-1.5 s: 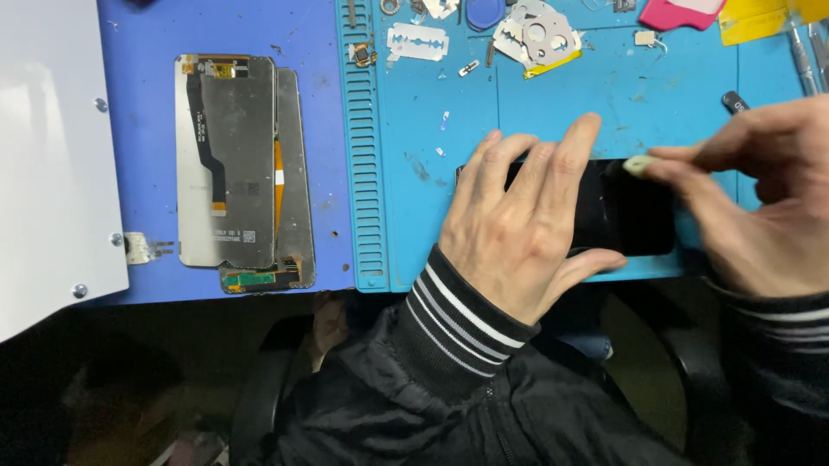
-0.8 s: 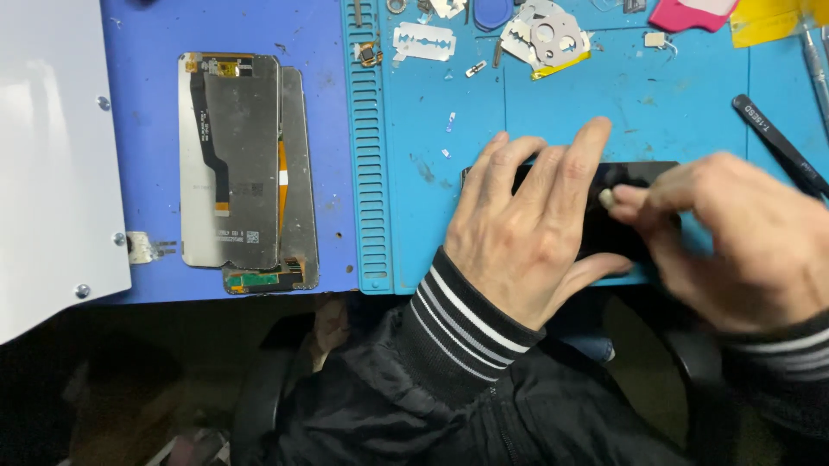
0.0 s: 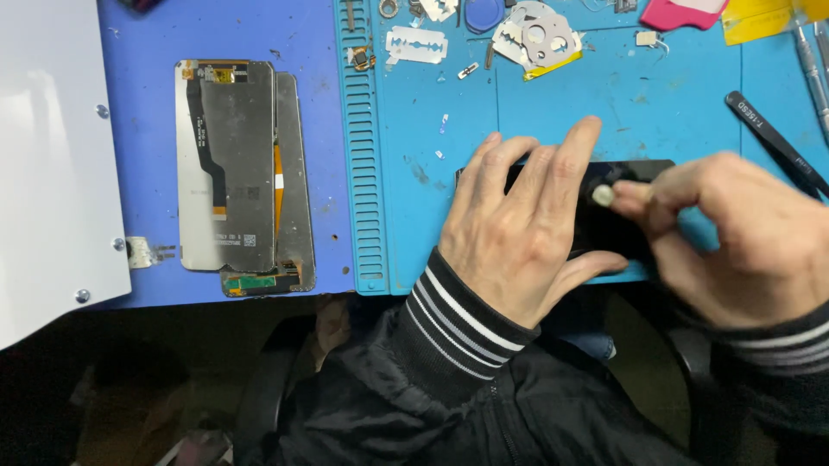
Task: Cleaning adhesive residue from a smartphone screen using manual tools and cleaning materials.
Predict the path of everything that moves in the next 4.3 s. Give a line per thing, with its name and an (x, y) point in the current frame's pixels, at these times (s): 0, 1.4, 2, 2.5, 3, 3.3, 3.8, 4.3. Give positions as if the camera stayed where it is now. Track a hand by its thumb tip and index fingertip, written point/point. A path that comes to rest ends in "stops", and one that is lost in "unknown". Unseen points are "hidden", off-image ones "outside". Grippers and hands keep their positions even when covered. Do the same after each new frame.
black smartphone screen: (579, 211) (577, 208) (574, 207) (577, 210) (576, 203) (586, 208) (597, 203) (584, 201)
small pale wad of adhesive: (602, 195) (613, 192) (612, 188) (619, 188) (667, 180) (668, 182) (684, 185) (608, 236)
left hand: (624, 267)/(587, 119) (603, 259)/(586, 128) (601, 259)/(582, 128) (603, 264)/(594, 144) (608, 236)/(598, 218) (606, 256)/(614, 157) (612, 241)/(614, 207) (598, 291)/(595, 173)
right hand: (636, 205)/(663, 224) (634, 194)/(604, 195) (630, 180)/(604, 193) (631, 176)/(632, 165) (672, 173)/(686, 160) (676, 174)/(687, 166) (688, 177)/(708, 164) (620, 238)/(594, 242)

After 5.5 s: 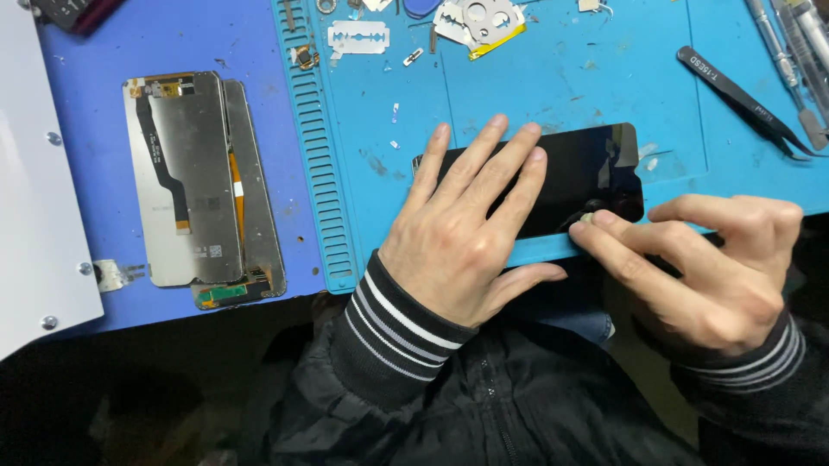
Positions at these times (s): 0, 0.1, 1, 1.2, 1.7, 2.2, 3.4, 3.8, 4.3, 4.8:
black smartphone screen: (538, 185) (538, 185) (535, 189) (533, 188) (534, 187) (532, 189) (523, 193) (526, 183) (520, 182) (519, 188)
small pale wad of adhesive: (587, 219) (589, 218) (616, 219) (611, 220) (628, 219) (635, 222) hidden hidden (492, 140) (493, 150)
left hand: (562, 275)/(542, 154) (561, 274)/(544, 154) (565, 275)/(541, 158) (559, 276)/(539, 158) (563, 274)/(540, 158) (560, 275)/(537, 160) (558, 241)/(573, 226) (558, 237)/(569, 229) (555, 230)/(574, 216) (559, 234)/(569, 208)
right hand: (597, 206)/(575, 221) (618, 237)/(583, 219) (662, 238)/(613, 217) (645, 240)/(608, 221) (660, 288)/(620, 219) (643, 215)/(639, 204) (567, 128)/(522, 145) (542, 127)/(520, 136) (504, 133)/(484, 140) (502, 139)/(487, 124)

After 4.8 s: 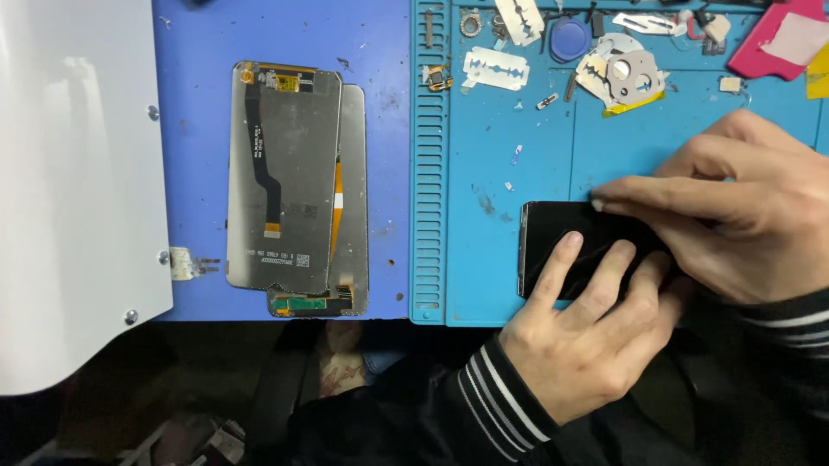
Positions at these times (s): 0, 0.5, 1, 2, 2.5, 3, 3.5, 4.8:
small pale wad of adhesive: (597, 203) (591, 204) (578, 202) (538, 203) (529, 207) (660, 130) (535, 213) (536, 203)
left hand: (669, 313)/(675, 284) (658, 316)/(679, 280) (655, 314)/(673, 280) (653, 313)/(662, 309) (652, 309)/(662, 294) (663, 318)/(682, 285) (648, 316)/(668, 311) (661, 312)/(682, 291)
right hand: (608, 194)/(600, 178) (628, 182)/(599, 189) (589, 197)/(582, 185) (562, 177)/(542, 191) (565, 196)/(534, 192) (664, 129)/(669, 115) (573, 219)/(534, 211) (559, 186)/(539, 179)

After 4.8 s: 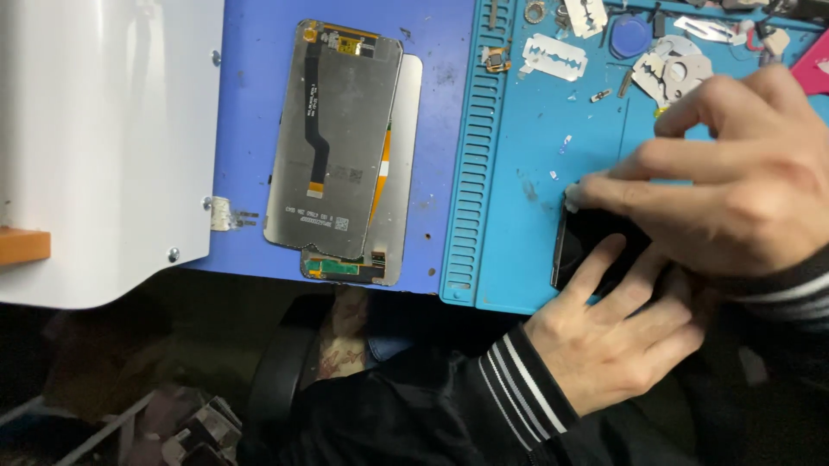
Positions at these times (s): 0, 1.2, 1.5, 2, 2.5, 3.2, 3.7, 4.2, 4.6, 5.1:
black smartphone screen: (648, 250) (649, 249) (638, 252) (640, 257) (649, 251) (657, 249) (631, 256) (622, 265) (629, 257) (644, 257)
small pale wad of adhesive: (571, 198) (602, 181) (576, 208) (570, 215) (584, 196) (635, 193) (574, 206) (565, 212) (563, 206) (578, 206)
left hand: (688, 316)/(709, 298) (685, 321)/(695, 317) (682, 317)/(689, 322) (683, 321)/(699, 314) (689, 316)/(699, 316) (689, 319)/(692, 311) (680, 313)/(694, 320) (674, 316)/(692, 319) (679, 319)/(694, 325) (685, 318)/(688, 318)
right hand: (597, 183)/(577, 175) (617, 176)/(612, 166) (622, 197)/(586, 201) (618, 227)/(574, 204) (629, 169)/(592, 190) (652, 198)/(685, 84) (604, 195)/(580, 189) (604, 234)/(566, 219) (605, 202)/(571, 199) (594, 198)/(583, 182)

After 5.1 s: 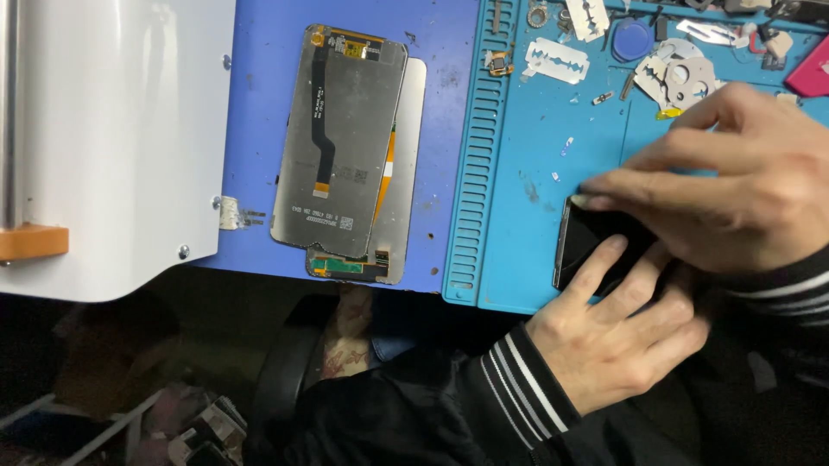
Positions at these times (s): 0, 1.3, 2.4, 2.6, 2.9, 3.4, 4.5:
black smartphone screen: (648, 251) (790, 377) outside outside outside (760, 395) (731, 356)
small pale wad of adhesive: (580, 201) outside outside outside outside outside (767, 279)
left hand: (688, 313)/(692, 313) (772, 303)/(714, 292) outside outside outside (779, 436)/(788, 406) (773, 384)/(780, 333)
right hand: (597, 192)/(586, 176) outside outside outside outside outside (771, 292)/(805, 271)

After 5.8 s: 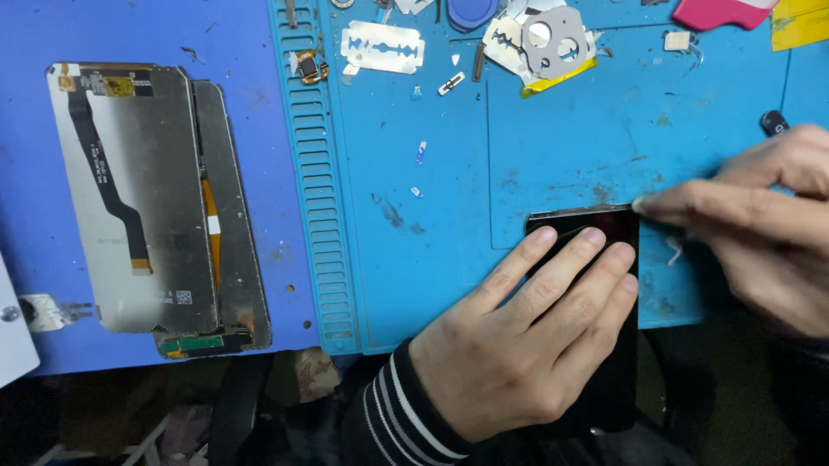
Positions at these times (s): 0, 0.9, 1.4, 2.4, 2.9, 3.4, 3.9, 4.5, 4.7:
black smartphone screen: (583, 321) (591, 330) (590, 329) (593, 331) (596, 339) (597, 332) (599, 336) stops
small pale wad of adhesive: (640, 205) (647, 202) (630, 212) (637, 205) (637, 201) (654, 209) (656, 208) (640, 218) (658, 223)
left hand: (620, 328)/(635, 285) (624, 337)/(644, 291) (620, 340)/(644, 286) (625, 339)/(645, 287) (626, 344)/(647, 297) (624, 334)/(649, 292) (631, 342)/(651, 295) (619, 342)/(644, 291) (626, 339)/(651, 298)
right hand: (679, 203)/(640, 196) (662, 218)/(665, 187) (660, 233)/(632, 214) (648, 235)/(646, 215) (647, 203)/(654, 201) (664, 211)/(668, 194) (664, 212)/(681, 214) (672, 279)/(641, 213) (689, 221)/(672, 224)

